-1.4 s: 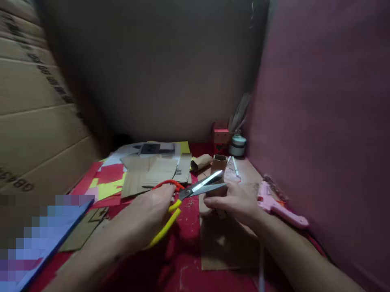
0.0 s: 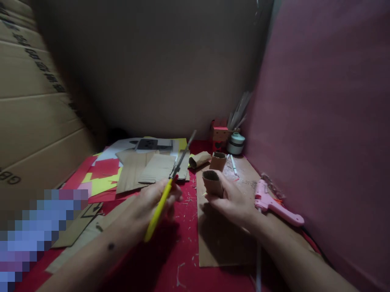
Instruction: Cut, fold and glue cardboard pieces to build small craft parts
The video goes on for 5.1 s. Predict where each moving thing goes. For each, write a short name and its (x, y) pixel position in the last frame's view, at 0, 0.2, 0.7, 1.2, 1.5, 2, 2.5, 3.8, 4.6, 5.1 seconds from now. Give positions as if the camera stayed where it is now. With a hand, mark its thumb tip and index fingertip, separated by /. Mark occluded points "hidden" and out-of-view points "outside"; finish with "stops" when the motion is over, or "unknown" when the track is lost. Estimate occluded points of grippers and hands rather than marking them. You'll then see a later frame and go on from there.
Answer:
red and yellow scissors: (172, 178) (178, 176) (181, 181) (182, 191) (182, 195) (183, 195) (180, 192) (169, 174) (164, 171) (160, 170)
cardboard tube with black print: (213, 183) (204, 192) (207, 189) (214, 179) (213, 179) (212, 180) (213, 178) (206, 186) (197, 183) (208, 186)
left hand: (184, 193)/(180, 200) (202, 201)/(191, 191) (191, 198)/(183, 201) (177, 204)/(173, 205) (177, 208)/(173, 210) (176, 207)/(172, 212) (175, 204)/(172, 205) (184, 187)/(180, 191) unknown
right hand: (210, 198)/(205, 185) (205, 204)/(199, 178) (203, 199)/(202, 178) (208, 187)/(210, 167) (208, 188)/(209, 169) (209, 188)/(207, 170) (207, 188)/(209, 166) (203, 195)/(207, 169) (203, 197)/(209, 164) (217, 190)/(217, 161)

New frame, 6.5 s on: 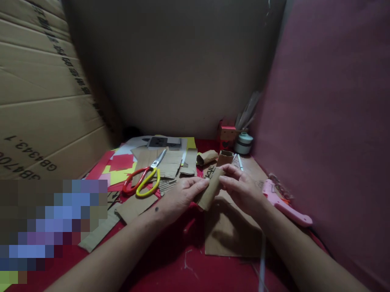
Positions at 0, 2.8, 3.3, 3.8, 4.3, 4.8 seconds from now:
pink hot glue gun: (275, 200) hidden hidden (272, 214) (275, 200) (268, 202)
left hand: (211, 180)/(218, 190) (211, 193)/(217, 187) (211, 194)/(218, 188) (211, 195)/(216, 184) (210, 195)/(214, 181) (212, 198)/(216, 183)

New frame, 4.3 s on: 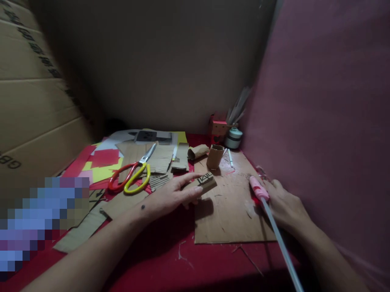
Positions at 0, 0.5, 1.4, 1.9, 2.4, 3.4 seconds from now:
cardboard tube with black print: (204, 184) (205, 186) (208, 194) (207, 198) (205, 190) (204, 188)
left hand: (203, 188)/(206, 175) (205, 190)/(209, 177) (210, 197)/(214, 185) (209, 199)/(216, 198) unknown
right hand: (261, 198)/(258, 181) (266, 198)/(258, 188) (218, 195)/(219, 200) (214, 197)/(219, 205) (220, 187)/(227, 191) (271, 190)/(267, 190)

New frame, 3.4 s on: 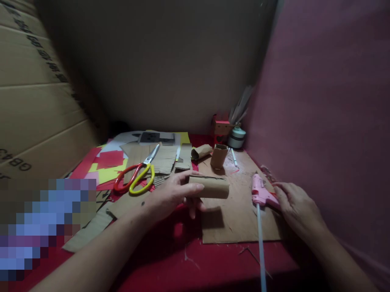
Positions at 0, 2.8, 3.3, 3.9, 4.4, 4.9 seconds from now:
left hand: (205, 187)/(207, 179) (209, 198)/(210, 195) (211, 198)/(210, 195) (210, 194)/(208, 190) (210, 191)/(210, 187) (206, 185)/(200, 167)

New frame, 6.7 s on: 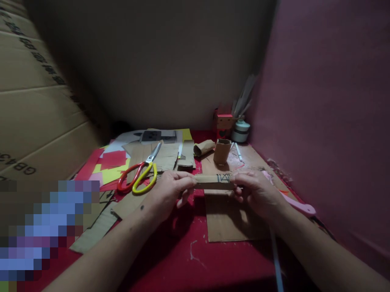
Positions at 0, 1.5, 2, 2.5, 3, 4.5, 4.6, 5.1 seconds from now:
cardboard tube with black print: (213, 181) (205, 179) (207, 175) (212, 176) (209, 177) (216, 180) (215, 180) (213, 176)
left hand: (198, 181)/(195, 191) (207, 182)/(209, 176) (208, 181)/(209, 174) (202, 175)/(206, 178) (204, 182)/(204, 183) (203, 186)/(200, 189) (202, 186)/(200, 189) (197, 182)/(196, 183)
right hand: (230, 179)/(239, 186) (218, 178)/(220, 192) (214, 182)/(214, 176) (218, 181)/(213, 177) (216, 183)/(215, 183) (218, 182)/(225, 184) (218, 181)/(226, 185) (218, 176)/(224, 178)

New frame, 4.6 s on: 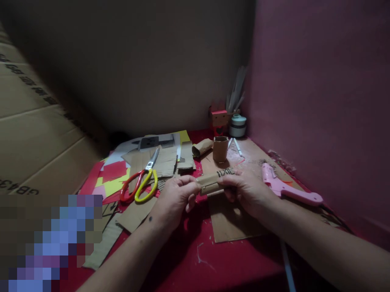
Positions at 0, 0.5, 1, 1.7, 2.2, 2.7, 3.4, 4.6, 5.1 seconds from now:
cardboard tube with black print: (215, 179) (212, 176) (211, 177) (212, 177) (209, 178) (214, 177) (214, 177) (213, 174) (205, 174)
left hand: (202, 187)/(200, 191) (196, 184)/(195, 186) (199, 179)/(194, 189) (201, 180)/(200, 189) (208, 186)/(211, 184) (199, 178)/(201, 187) (202, 182)/(200, 188) (191, 176)/(189, 168) (193, 176)/(193, 174)
right hand: (219, 181)/(226, 183) (218, 175)/(224, 176) (218, 177)/(221, 178) (215, 179)/(214, 179) (213, 182)/(215, 185) (215, 180)/(220, 182) (217, 177)/(224, 179) (222, 181)/(220, 162) (222, 190)/(215, 156)

